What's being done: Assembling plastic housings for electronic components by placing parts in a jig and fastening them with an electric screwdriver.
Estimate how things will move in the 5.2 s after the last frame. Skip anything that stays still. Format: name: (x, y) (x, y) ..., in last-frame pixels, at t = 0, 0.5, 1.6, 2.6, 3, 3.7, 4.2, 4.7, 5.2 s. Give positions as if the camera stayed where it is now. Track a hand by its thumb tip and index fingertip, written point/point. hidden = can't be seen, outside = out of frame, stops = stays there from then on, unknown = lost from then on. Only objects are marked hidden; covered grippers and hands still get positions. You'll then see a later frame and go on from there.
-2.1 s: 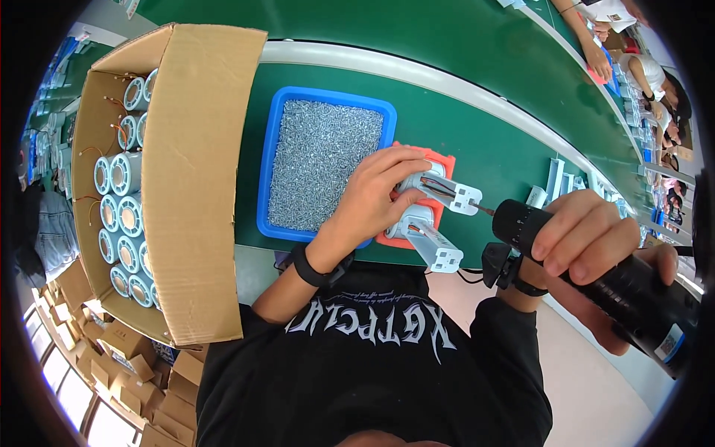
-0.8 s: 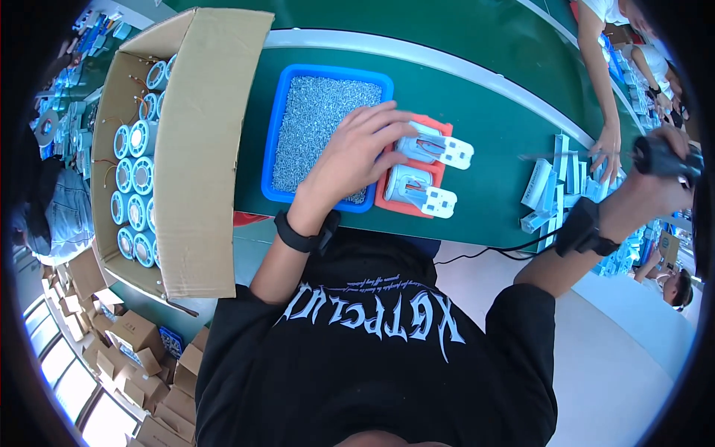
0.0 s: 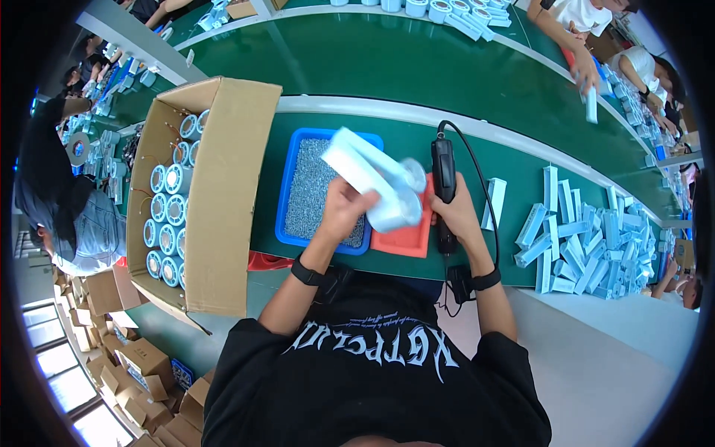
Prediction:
pair of assembled light blue housings with handles: (378, 181) outside hidden hidden hidden hidden hidden hidden hidden
light blue cylindrical housing with wires: hidden hidden hidden hidden hidden (149, 181) (420, 175) (408, 186) (404, 189)
light blue cylindrical housing with wires: hidden hidden hidden hidden hidden hidden (407, 266) (401, 228) (399, 230)
left hand: (383, 202)/(381, 177) outside (374, 6)/(365, 2) (179, 367)/(159, 323) (167, 170)/(165, 157) (106, 185)/(86, 156) (398, 290)/(406, 258) (395, 251)/(406, 217) (389, 248)/(404, 221)
right hand: (426, 194)/(438, 181) (424, 198)/(433, 183) (426, 195)/(445, 178) (514, 198)/(516, 170) (322, 213)/(290, 175) (166, 178)/(147, 156) (439, 177)/(407, 163) (420, 205)/(411, 168) (415, 209)/(411, 174)

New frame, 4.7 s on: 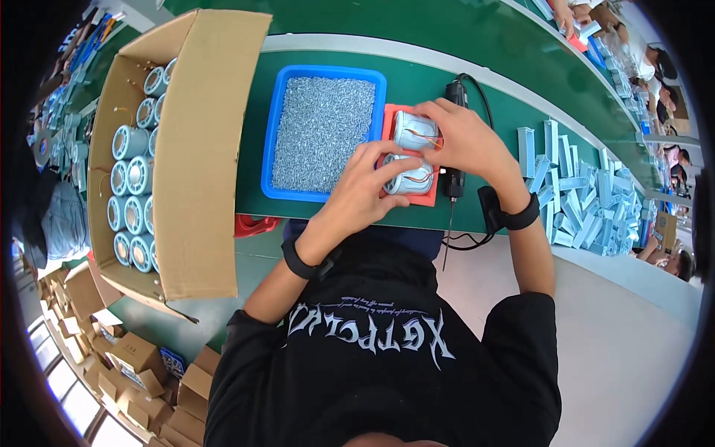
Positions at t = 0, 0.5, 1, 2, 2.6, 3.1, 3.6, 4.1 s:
light blue plastic handle shell: hidden hidden hidden (517, 122) (476, 106) (445, 108) (426, 114) (422, 112)
left hand: (401, 202)/(414, 163) (394, 199)/(411, 168) (391, 141)/(400, 113) (419, 128)/(425, 119) (418, 141)/(428, 131) (406, 145)/(411, 116) (409, 154)/(407, 114) (408, 153)/(406, 114)
right hand: (426, 151)/(416, 111) (421, 155)/(416, 117) (504, 156)/(512, 141) (506, 149)/(530, 117) (463, 164)/(502, 112) (442, 144)/(460, 106) (421, 145)/(423, 119) (418, 143)/(423, 117)

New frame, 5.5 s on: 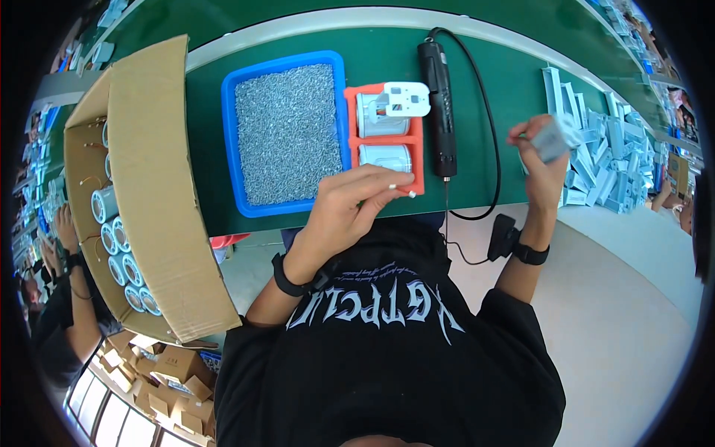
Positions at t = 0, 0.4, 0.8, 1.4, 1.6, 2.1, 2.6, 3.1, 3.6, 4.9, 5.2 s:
black electric screwdriver: (439, 108) (439, 108) (439, 108) (439, 108) (439, 108) (439, 108) (439, 108) (439, 108) (612, 186) (633, 220) (626, 217)
light blue cylindrical housing with wires: (385, 161) (384, 160) (382, 162) (383, 167) (381, 170) (379, 170) (374, 171) (381, 162) stops
light blue plastic handle shell: (554, 139) (483, 157) (459, 193) (413, 186) (409, 185) (399, 187) (395, 186) (421, 180) stops
left hand: (394, 190)/(407, 179) (400, 185)/(407, 176) (401, 184)/(402, 177) (381, 193)/(382, 152) (381, 192)/(381, 149) (385, 189)/(383, 149) (383, 190)/(384, 149) (329, 175)/(325, 150) (316, 158)/(317, 156) (385, 191)/(386, 179) (394, 188)/(394, 179)
right hand: (512, 135)/(527, 117) (499, 167)/(477, 108) (447, 211)/(479, 154) (399, 201)/(409, 166) (397, 190)/(392, 159) (407, 187)/(393, 157) (411, 185)/(395, 161) (451, 121)/(471, 83) (645, 218)/(666, 148) unknown

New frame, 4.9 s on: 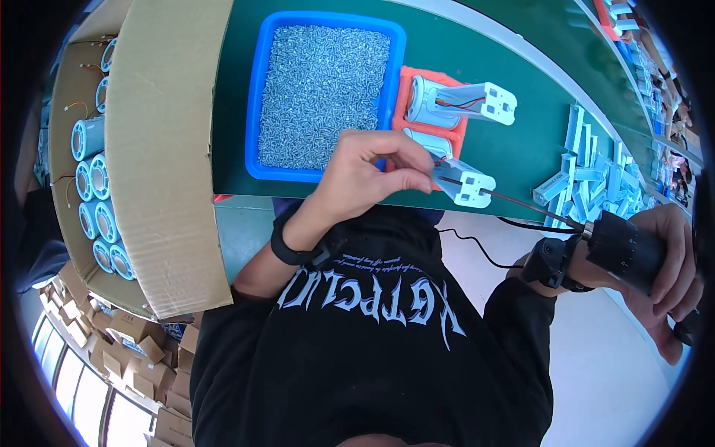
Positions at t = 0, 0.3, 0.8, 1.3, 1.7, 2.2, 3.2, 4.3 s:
black electric screwdriver: (648, 266) (642, 263) (628, 283) (603, 292) (587, 284) (583, 276) (639, 274) (596, 282)
left hand: (421, 182)/(427, 170) (432, 182)/(436, 172) (428, 176)/(432, 167) (357, 144)/(356, 140) (363, 140)/(365, 136) (422, 163)/(426, 154) (427, 174)/(433, 168) (364, 147)/(362, 145)

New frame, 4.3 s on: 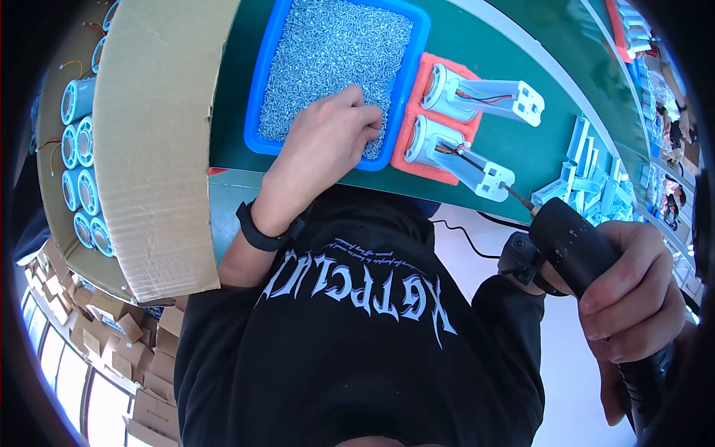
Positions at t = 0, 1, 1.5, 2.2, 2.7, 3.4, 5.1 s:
black electric screwdriver: (609, 291) (616, 275) (633, 281) (623, 279) (623, 289) (612, 303) hidden
left hand: (372, 130)/(370, 128) (426, 154)/(427, 150) (433, 157)/(436, 151) (437, 167)/(436, 158) (428, 160)/(434, 151) (397, 121)/(401, 106) (434, 143)/(442, 135)
right hand: (592, 407)/(614, 349) (605, 392)/(623, 330) (651, 367)/(657, 328) (639, 368)/(647, 337) (637, 382)/(643, 349) (611, 397)/(622, 360) unknown

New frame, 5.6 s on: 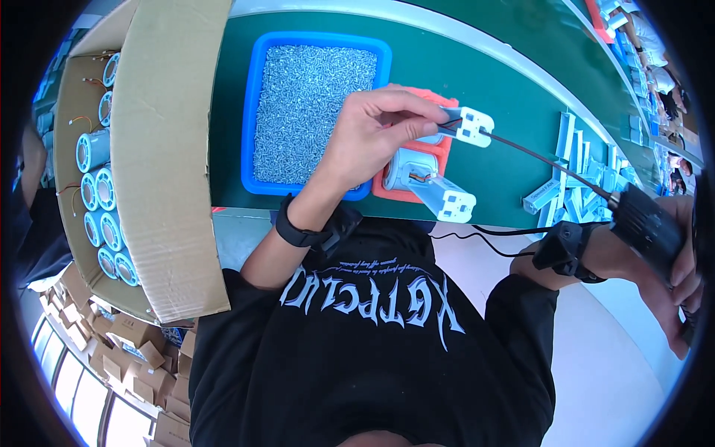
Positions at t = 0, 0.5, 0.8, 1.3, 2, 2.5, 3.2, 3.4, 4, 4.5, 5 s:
black electric screwdriver: hidden (651, 229) (649, 231) (620, 238) (616, 229) (615, 213) (648, 229) (644, 228) (630, 233) (608, 217) (612, 205)
left hand: (430, 124)/(445, 116) (433, 128)/(452, 122) (438, 137)/(451, 126) (352, 150)/(356, 142) (396, 132)/(400, 126) (421, 130)/(426, 115) (421, 136)/(428, 126) (424, 139)/(433, 129) (392, 134)/(397, 120) (354, 142)/(354, 141) (403, 115)/(406, 110)

